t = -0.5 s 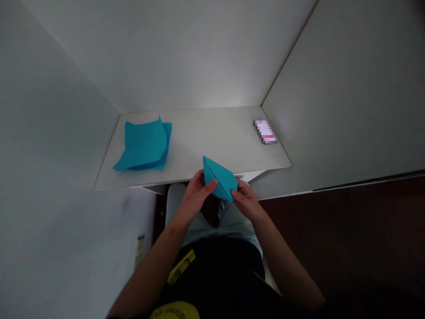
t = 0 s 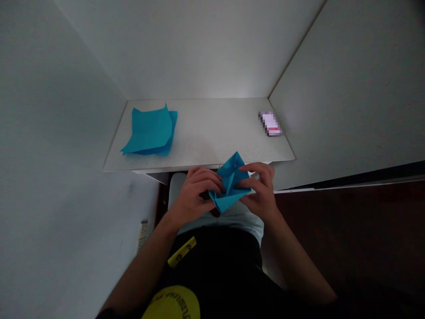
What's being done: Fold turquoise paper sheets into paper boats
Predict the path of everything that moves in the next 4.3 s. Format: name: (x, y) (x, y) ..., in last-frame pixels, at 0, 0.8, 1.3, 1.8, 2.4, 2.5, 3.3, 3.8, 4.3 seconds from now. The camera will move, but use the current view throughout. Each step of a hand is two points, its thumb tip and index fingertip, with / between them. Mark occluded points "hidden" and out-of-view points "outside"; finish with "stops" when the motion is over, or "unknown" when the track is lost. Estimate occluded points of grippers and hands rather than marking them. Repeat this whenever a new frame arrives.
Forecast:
turquoise paper sheet: (230, 183) (234, 190) (230, 188) (223, 177) (226, 170) (227, 174) (229, 168) (229, 166) (226, 169)
left hand: (228, 198)/(220, 198) (226, 201)/(229, 206) (220, 199)/(222, 205) (227, 190)/(213, 164) (224, 182)/(217, 150) (221, 181)/(216, 151) (214, 173)/(217, 154) (214, 177)/(218, 165) (217, 173)/(221, 168)
right hand: (232, 188)/(236, 188) (234, 175)/(235, 177) (232, 168)/(235, 172) (229, 170)/(233, 174) (227, 167)/(231, 171) (232, 166)/(234, 170) (244, 171)/(249, 173) (249, 173)/(262, 164) (223, 181)/(224, 180)

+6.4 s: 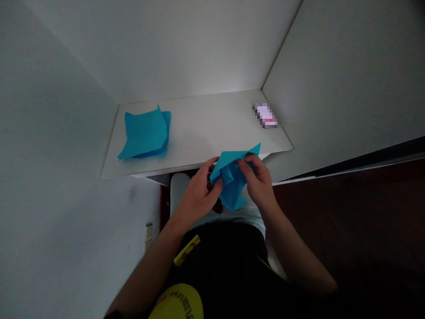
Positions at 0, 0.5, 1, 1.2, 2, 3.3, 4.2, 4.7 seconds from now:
turquoise paper sheet: (232, 175) (225, 175) (220, 171) (219, 174) (217, 177) (219, 179) (214, 164) (216, 172)
left hand: (222, 180)/(219, 158) (223, 179)/(216, 152) (224, 177)/(212, 152) (228, 183)/(212, 150) (217, 166)/(212, 155) unknown
right hand: (238, 161)/(239, 165) (230, 170)/(230, 172) (238, 168)/(239, 174) (237, 169)/(240, 175) (221, 179)/(221, 169) (227, 173)/(228, 172) (229, 181)/(231, 182) (225, 182)/(228, 183)

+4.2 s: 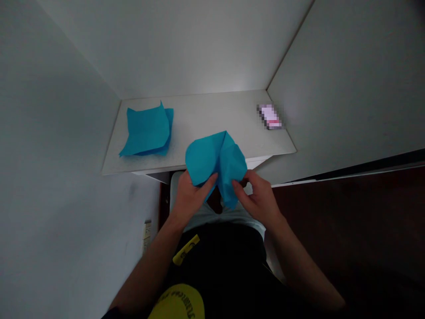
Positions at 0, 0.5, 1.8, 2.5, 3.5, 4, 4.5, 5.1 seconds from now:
turquoise paper sheet: (218, 165) (220, 173) (218, 168) (146, 130) (149, 135) (165, 133) (218, 129) (215, 127)
left hand: (216, 174)/(211, 176) (209, 172)/(205, 186) (180, 175)/(182, 174) (140, 162)/(144, 169) (148, 149)/(150, 153) (171, 140)/(170, 145) (230, 160)/(223, 166) (206, 121)/(197, 111)
right hand: (232, 182)/(234, 183) (229, 183)/(231, 185) (249, 153)/(255, 158) (174, 81)/(185, 87) (209, 161)/(211, 163) (217, 152)/(216, 154) (231, 128)/(233, 118) (227, 117)/(235, 100)

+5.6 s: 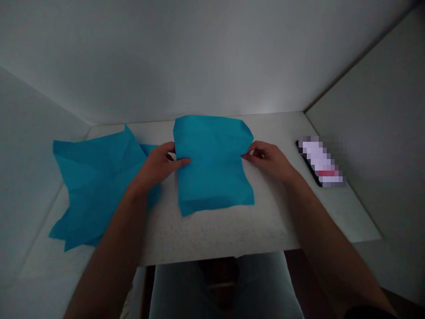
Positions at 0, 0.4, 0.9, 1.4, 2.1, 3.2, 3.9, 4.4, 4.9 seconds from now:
turquoise paper sheet: (213, 163) (215, 180) (221, 182) (219, 176) (216, 176) (219, 180) (217, 184) (217, 183) (216, 192)
left hand: (191, 159)/(187, 154) (179, 163)/(192, 164) (215, 183)/(216, 164) (215, 189)/(211, 158) (204, 200)/(200, 155) (215, 181)/(217, 173) (220, 183)/(216, 160) (223, 189)/(217, 163) (221, 181)/(217, 165)
right hand: (243, 156)/(245, 155) (246, 165)/(236, 152) (240, 167)/(233, 163) (228, 188)/(223, 158) (229, 176)/(231, 148) (235, 173)/(236, 146) (232, 190)/(223, 178) (215, 201)/(220, 173) (216, 235)/(216, 199)

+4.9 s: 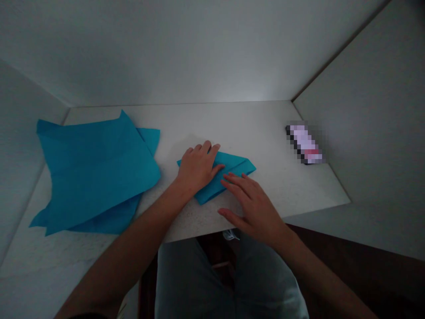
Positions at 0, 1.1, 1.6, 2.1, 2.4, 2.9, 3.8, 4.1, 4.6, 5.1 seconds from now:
turquoise paper sheet: (216, 175) (230, 166) (220, 152) stops
left hand: (221, 163)/(216, 149) (220, 169)/(220, 153) (214, 161)/(212, 149) (227, 172)/(221, 156) (223, 168)/(222, 152) (223, 170)/(222, 152) (216, 164)/(208, 123) (214, 162)/(213, 149) (212, 159)/(220, 151) (207, 150)/(211, 137)
right hand: (222, 210)/(220, 177) (250, 198)/(239, 179) (232, 153)/(236, 153) (225, 152)/(227, 146) (229, 149)/(232, 142) (235, 153)/(241, 136) (237, 154)/(235, 150) (238, 160)/(232, 155) (233, 158)/(223, 153) (232, 159)/(221, 143)

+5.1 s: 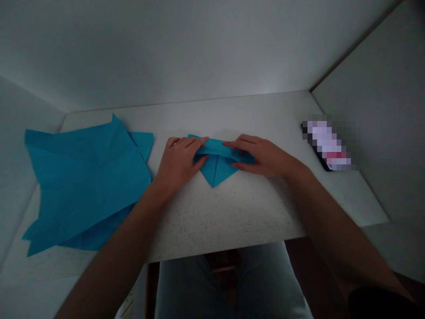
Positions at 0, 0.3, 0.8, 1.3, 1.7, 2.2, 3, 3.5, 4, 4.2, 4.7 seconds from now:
turquoise paper sheet: (218, 159) (216, 160) (217, 160) (217, 161) (216, 161) (216, 161) (219, 166) (220, 168) (223, 138) (223, 141) (217, 152)
left hand: (204, 155)/(209, 140) (205, 153)/(197, 127) (213, 164)/(210, 159) (212, 176)/(198, 159) (202, 162)/(189, 156) (206, 165)/(209, 161) (196, 164)/(186, 146) (196, 169)/(192, 155) (191, 139)/(190, 137) (191, 144)/(194, 143) (203, 163)/(205, 154)
right hand: (233, 166)/(221, 147) (237, 152)/(225, 138) (236, 160)/(227, 161) (234, 164)/(220, 142) (235, 166)/(224, 161) (233, 165)/(225, 165) (243, 165)/(247, 154) (243, 163)/(250, 158) (257, 139)/(256, 135) (260, 138)/(257, 138) (248, 150)/(239, 150)

